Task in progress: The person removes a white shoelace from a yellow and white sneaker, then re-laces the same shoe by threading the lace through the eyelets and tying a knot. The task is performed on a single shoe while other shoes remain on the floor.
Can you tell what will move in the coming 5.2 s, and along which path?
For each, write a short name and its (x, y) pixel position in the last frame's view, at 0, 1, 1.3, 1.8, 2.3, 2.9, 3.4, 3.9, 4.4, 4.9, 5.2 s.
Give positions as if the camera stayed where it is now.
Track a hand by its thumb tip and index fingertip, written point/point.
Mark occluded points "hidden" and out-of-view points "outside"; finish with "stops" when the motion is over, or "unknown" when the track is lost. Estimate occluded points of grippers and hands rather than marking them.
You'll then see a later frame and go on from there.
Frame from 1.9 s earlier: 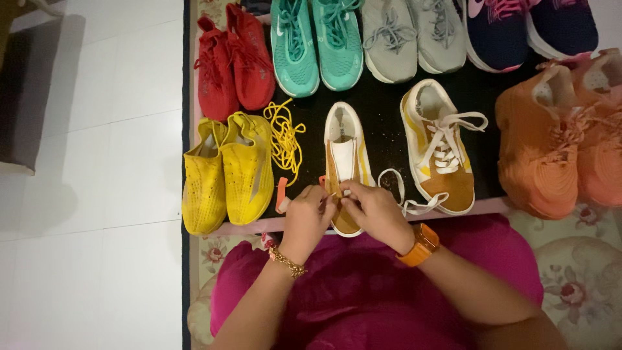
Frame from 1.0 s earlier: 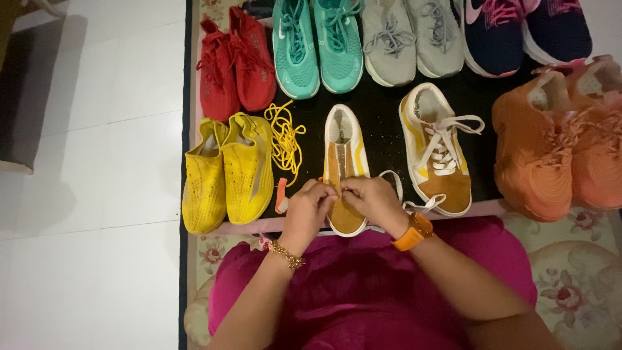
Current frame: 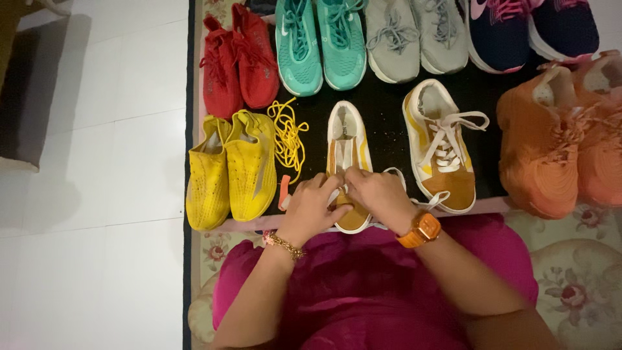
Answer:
yellow and white sneaker with tan toe: (349, 165) (349, 178) (348, 180) (340, 172) (340, 172) (340, 174) (345, 166) stops
white shoelace: (402, 189) (378, 187) (383, 192) (335, 173) (335, 174) (347, 163) (350, 172) (338, 195) (362, 200) (389, 217) (345, 189)
left hand: (349, 209)/(340, 181) (354, 206)/(341, 194) (351, 203)/(343, 194) (340, 186)/(338, 179) (344, 183)/(341, 170) (339, 207)/(328, 173) (316, 205)/(315, 204) (299, 182)/(296, 185) (289, 214)/(282, 210) (284, 200)/(282, 200) (366, 256)/(365, 229)
right hand: (349, 187)/(353, 180) (380, 154)/(382, 155) (393, 140)/(390, 142) (348, 173)/(338, 153) (341, 188)/(339, 176) (355, 162)/(347, 145) (371, 185)/(362, 171) (357, 223)/(350, 220) (603, 120)/(571, 109) outside/(542, 136) (355, 233)/(348, 213)

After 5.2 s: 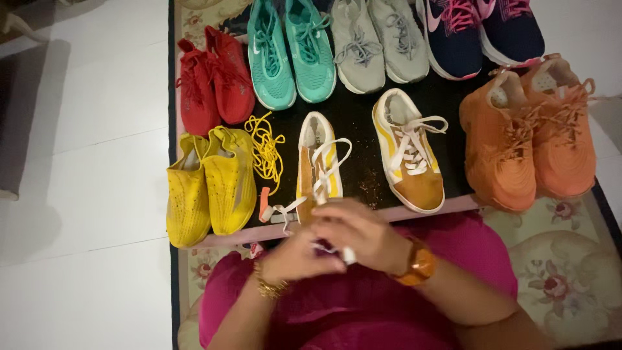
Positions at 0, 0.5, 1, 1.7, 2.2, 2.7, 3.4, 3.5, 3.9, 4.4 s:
white shoelace: (319, 198) (345, 221) (346, 210) (334, 192) (330, 185) stops
left hand: (342, 262)/(341, 236) (350, 276)/(349, 285) (346, 259)/(340, 246) (331, 213)/(314, 201) (328, 207)/(309, 194) (323, 209)/(318, 199) (327, 213)/(319, 198) (326, 214)/(320, 199) (327, 213)/(320, 199) (320, 203)/(322, 194)
right hand: (329, 241)/(321, 222) (412, 134)/(407, 118) (360, 185)/(357, 179) (341, 199)/(328, 191) (344, 200)/(342, 195) (338, 202)/(338, 197) (333, 204)/(336, 202) (333, 203)/(338, 203) (332, 200)/(335, 199) (333, 203)/(332, 199)

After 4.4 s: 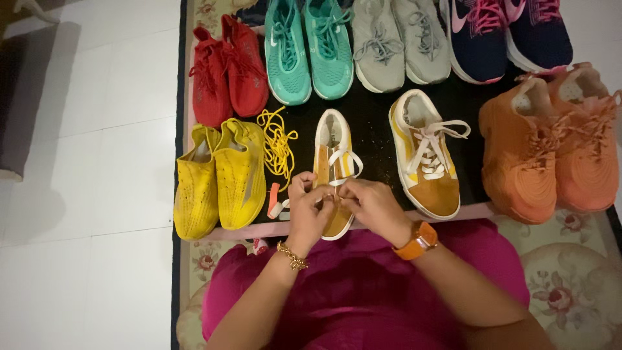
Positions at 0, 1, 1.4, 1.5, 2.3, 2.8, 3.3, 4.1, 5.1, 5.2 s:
white shoelace: (342, 179) (344, 169) (346, 171) (344, 170) (346, 176) (346, 177) (342, 178) (345, 181) (329, 199) (331, 199)
left hand: (330, 200)/(332, 191) (329, 202)/(333, 190) (332, 202)/(334, 192) (331, 199)/(331, 187) (338, 202)/(333, 194) (336, 202)/(334, 190) (324, 190)/(321, 186) (349, 205)/(339, 176) (259, 183)/(266, 187) (267, 189)/(268, 184)
right hand: (344, 201)/(343, 196) (341, 198)/(337, 192) (347, 196)/(335, 191) (346, 197)/(332, 189) (355, 202)/(343, 193) (357, 203)/(345, 190) (344, 208)/(346, 197) (357, 184)/(357, 169) (374, 179)/(374, 181) (375, 180)/(380, 178)

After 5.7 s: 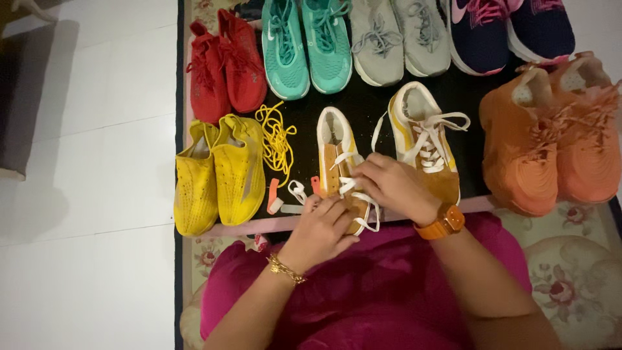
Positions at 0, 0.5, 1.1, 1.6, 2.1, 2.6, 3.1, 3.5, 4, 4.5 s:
white shoelace: (350, 186) (357, 176) (364, 173) (357, 193) (346, 198) (386, 170) (353, 193) (357, 192) (351, 183) (348, 177)
left hand: (351, 236)/(351, 214) (355, 245)/(363, 222) (346, 194)/(343, 186) (345, 183)/(347, 177) (342, 188)/(348, 164) (346, 207)/(344, 193) (334, 187)/(334, 184) (352, 196)/(347, 190) (345, 189)/(343, 190) (346, 188)/(344, 176)
right hand: (357, 184)/(357, 175) (382, 139)/(385, 138) (408, 127)/(404, 120) (361, 170)/(357, 164) (348, 187)/(345, 183) (506, 83)/(492, 89) (367, 196)/(367, 181) (364, 185)/(365, 173) (374, 171)/(369, 171) (339, 193)/(340, 183)

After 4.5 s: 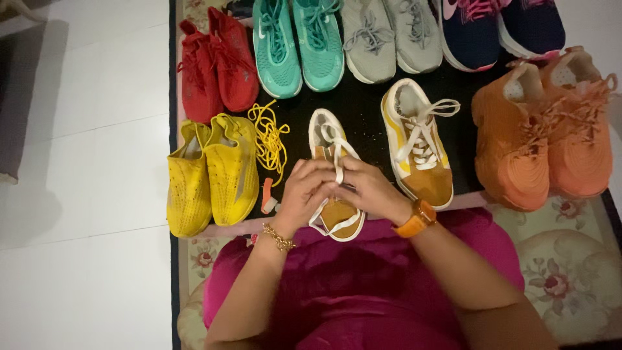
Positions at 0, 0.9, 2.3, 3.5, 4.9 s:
white shoelace: (339, 175) (338, 170) (343, 161) stops
left hand: (337, 185)/(335, 174) (328, 185)/(328, 187) (341, 208)/(340, 196) (352, 211)/(335, 177) (348, 202)/(338, 176)
right hand: (331, 191)/(331, 181) (345, 194)/(345, 174) (357, 201)/(354, 192) (336, 174)/(343, 165) (348, 178)/(353, 174)

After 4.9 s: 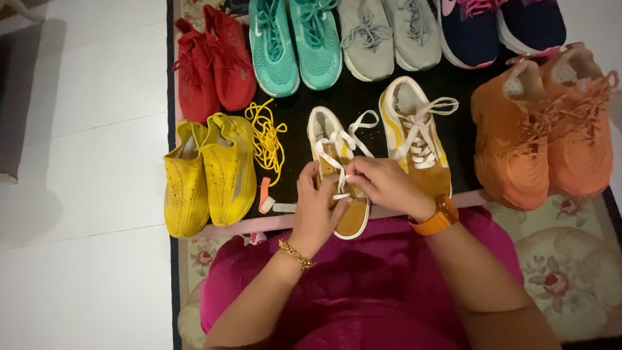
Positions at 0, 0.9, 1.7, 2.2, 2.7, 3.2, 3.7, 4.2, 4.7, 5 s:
white shoelace: (342, 157) (346, 152) (353, 161) (335, 183) (331, 181) (326, 165) (337, 169) (328, 182) (341, 182) (334, 168)
left hand: (349, 202)/(339, 176) (297, 179)/(300, 171) (304, 166)/(314, 175) (76, 182)/(101, 188) (259, 168)/(268, 170) (335, 188)/(344, 169) (341, 190)/(340, 162) (308, 178)/(308, 178) (337, 204)/(344, 205) (314, 193)/(319, 184)
right hand: (349, 178)/(354, 174) (349, 167)/(351, 167) (426, 126)/(420, 112) (507, 106)/(504, 75) (396, 131)/(395, 124) (342, 164)/(332, 159) (347, 164)/(348, 159) (335, 179)/(333, 159) (365, 153)/(370, 136) (345, 166)/(339, 172)

